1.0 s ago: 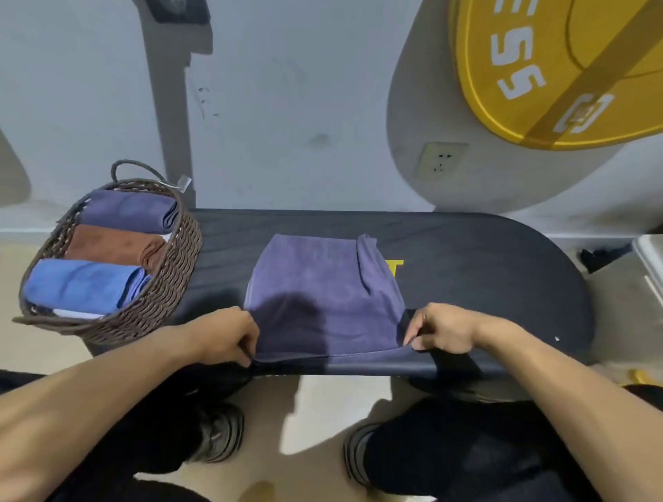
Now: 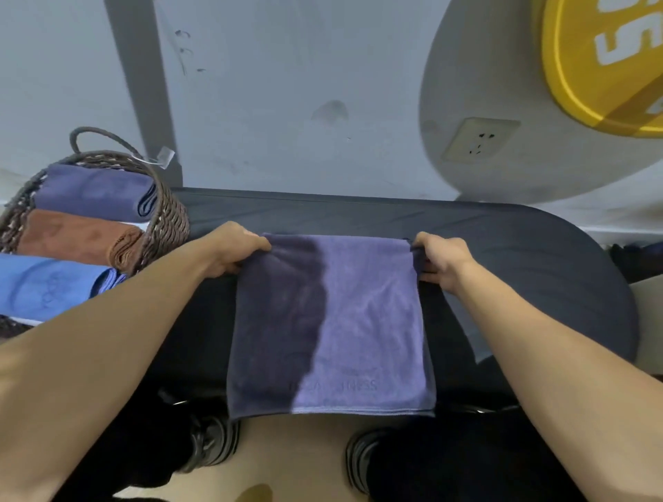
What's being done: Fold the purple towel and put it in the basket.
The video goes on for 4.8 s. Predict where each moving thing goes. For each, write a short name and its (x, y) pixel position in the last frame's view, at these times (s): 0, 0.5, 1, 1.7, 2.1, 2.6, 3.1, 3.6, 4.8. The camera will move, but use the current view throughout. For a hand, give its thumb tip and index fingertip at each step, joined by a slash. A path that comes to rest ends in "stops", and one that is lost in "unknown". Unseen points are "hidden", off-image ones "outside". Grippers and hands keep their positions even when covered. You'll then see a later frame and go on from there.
purple towel: (331, 323) (332, 322) (330, 322) (331, 321) (335, 295) (336, 331) (336, 338) (343, 334) (290, 326)
left hand: (270, 245)/(270, 253) (272, 252)/(248, 258) (285, 239)/(276, 239) (252, 247)/(249, 242) (241, 217)/(238, 211) (239, 341)/(238, 326) (264, 332)/(251, 320) (316, 328)/(311, 304) (252, 308)/(234, 299)
right hand: (414, 249)/(413, 248) (405, 243)/(420, 234) (301, 277)/(295, 254) (392, 262)/(399, 248) (414, 226)/(418, 223) (424, 336)/(429, 326) (399, 319)/(436, 326) (389, 308)/(396, 300) (315, 306)/(322, 312)

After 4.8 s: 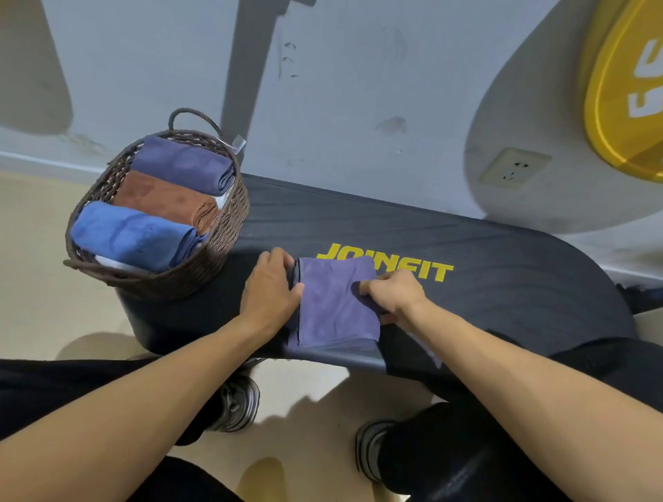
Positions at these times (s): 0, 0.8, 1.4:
purple towel: (335, 303) (292, 271) (179, 147)
left hand: (302, 283)/(289, 272) (285, 257)/(282, 215) (152, 123)/(136, 131)
right hand: (359, 289)/(364, 295) (283, 268)/(298, 257) (197, 145)/(217, 142)

